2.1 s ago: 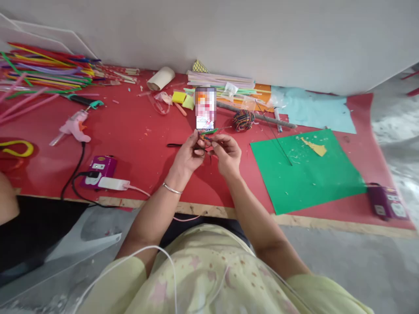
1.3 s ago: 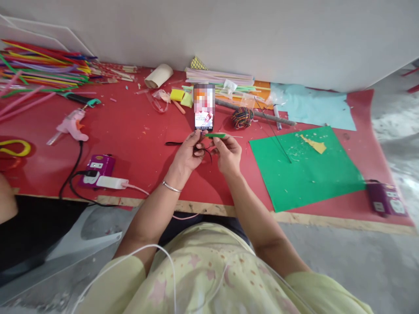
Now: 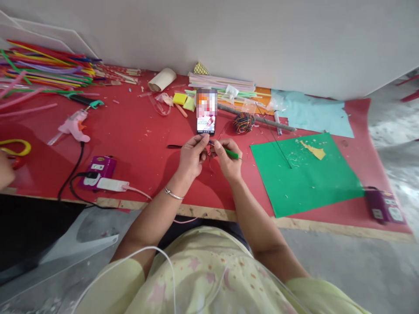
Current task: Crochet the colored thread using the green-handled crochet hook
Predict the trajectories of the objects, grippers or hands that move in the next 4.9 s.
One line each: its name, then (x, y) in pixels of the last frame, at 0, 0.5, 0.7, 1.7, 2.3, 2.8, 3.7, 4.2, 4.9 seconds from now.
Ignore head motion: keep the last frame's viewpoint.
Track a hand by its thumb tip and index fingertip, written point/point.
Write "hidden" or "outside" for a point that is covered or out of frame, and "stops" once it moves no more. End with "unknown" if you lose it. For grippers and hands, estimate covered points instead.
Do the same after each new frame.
left hand: (210, 134)/(207, 139) (214, 143)/(209, 129) (215, 143)/(209, 132) (211, 139)/(204, 131) (213, 142)/(206, 131) (209, 142)/(208, 131) (206, 140)/(206, 133) (207, 145)/(206, 134) (205, 145)/(206, 134)
right hand: (216, 142)/(215, 147) (226, 135)/(222, 144) (225, 136)/(222, 145) (218, 139)/(213, 146) (218, 140)/(211, 150) (222, 141)/(212, 151) stops

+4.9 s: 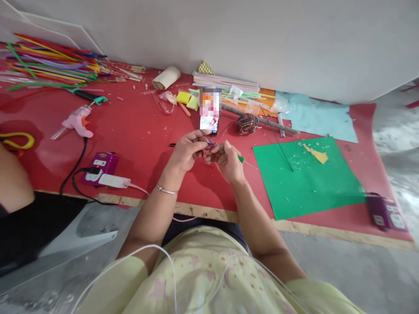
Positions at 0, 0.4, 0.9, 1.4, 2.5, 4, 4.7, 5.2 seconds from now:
green-handled crochet hook: (238, 156) (233, 161) (236, 159) (238, 154) (242, 148) (245, 150) (243, 154) (243, 155)
left hand: (208, 145)/(209, 134) (210, 141)/(207, 125) (212, 145)/(211, 137) (209, 150)/(213, 138) (210, 154)/(215, 142) (212, 152)/(214, 142) (211, 146)/(210, 139) (211, 147)/(210, 139)
right hand: (227, 141)/(214, 152) (223, 142)/(212, 152) (231, 143)/(214, 152) (228, 141)/(218, 157) stops

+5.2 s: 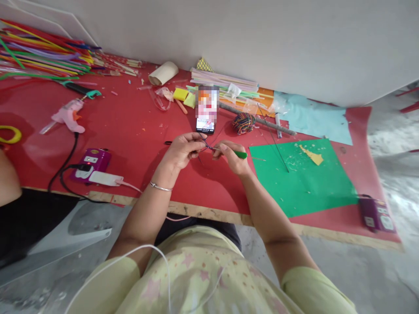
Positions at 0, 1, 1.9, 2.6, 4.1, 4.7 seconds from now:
green-handled crochet hook: (238, 154) (224, 162) (223, 151) (227, 158) (224, 161) (223, 162)
left hand: (207, 145)/(206, 138) (207, 144)/(204, 136) (209, 142)/(205, 132) (210, 140)/(205, 126) (201, 146)/(203, 137) (200, 145)/(201, 137)
right hand: (221, 144)/(215, 157) (211, 154)/(208, 154) (228, 144)/(212, 150) (216, 146)/(211, 152) (210, 159)/(205, 149) (211, 159)/(204, 152)

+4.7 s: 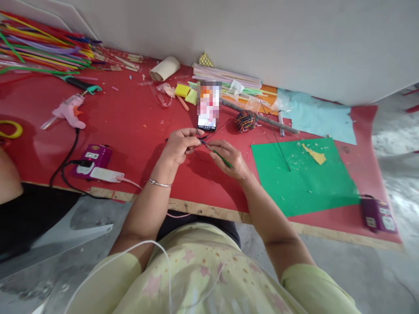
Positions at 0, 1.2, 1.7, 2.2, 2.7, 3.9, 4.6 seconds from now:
green-handled crochet hook: (225, 160) (232, 156) (233, 153) (234, 154) (233, 155) (225, 159) (231, 160)
multicolored crochet thread piece: (203, 142) (212, 139) (211, 141) (211, 141) (209, 142) (202, 147) (202, 150)
left hand: (201, 143)/(202, 134) (211, 139)/(210, 127) (211, 141)/(211, 129) (211, 139)/(210, 131) (208, 140)/(209, 132) (199, 147)/(204, 140) (199, 150)/(206, 144)
right hand: (212, 156)/(205, 149) (221, 141)/(210, 145) (223, 146)/(212, 146) (223, 145)/(212, 146) (221, 147)/(210, 146) (211, 160)/(205, 147) (215, 157)/(205, 152)

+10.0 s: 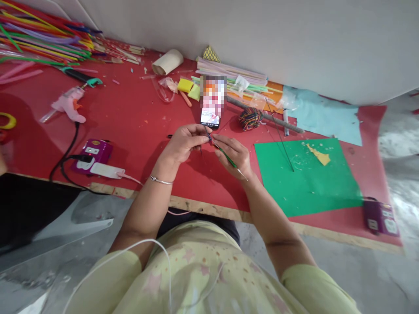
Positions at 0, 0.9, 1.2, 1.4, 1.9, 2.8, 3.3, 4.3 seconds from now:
green-handled crochet hook: (229, 160) (235, 157) (236, 153) (236, 153) (238, 151) (243, 144) (241, 145) (237, 146)
left hand: (210, 141)/(210, 133) (209, 141)/(208, 135) (210, 140)/(210, 133) (213, 143)/(212, 133) (211, 144)/(215, 136) (210, 147)/(216, 137) (216, 137)/(214, 127) (216, 134)/(210, 121)
right hand: (215, 153)/(209, 142) (219, 151)/(211, 145) (223, 146)/(211, 144) (223, 147)/(211, 147) (228, 146)/(216, 147) (234, 141)/(228, 143) (230, 137)/(225, 134) (227, 136)/(222, 133)

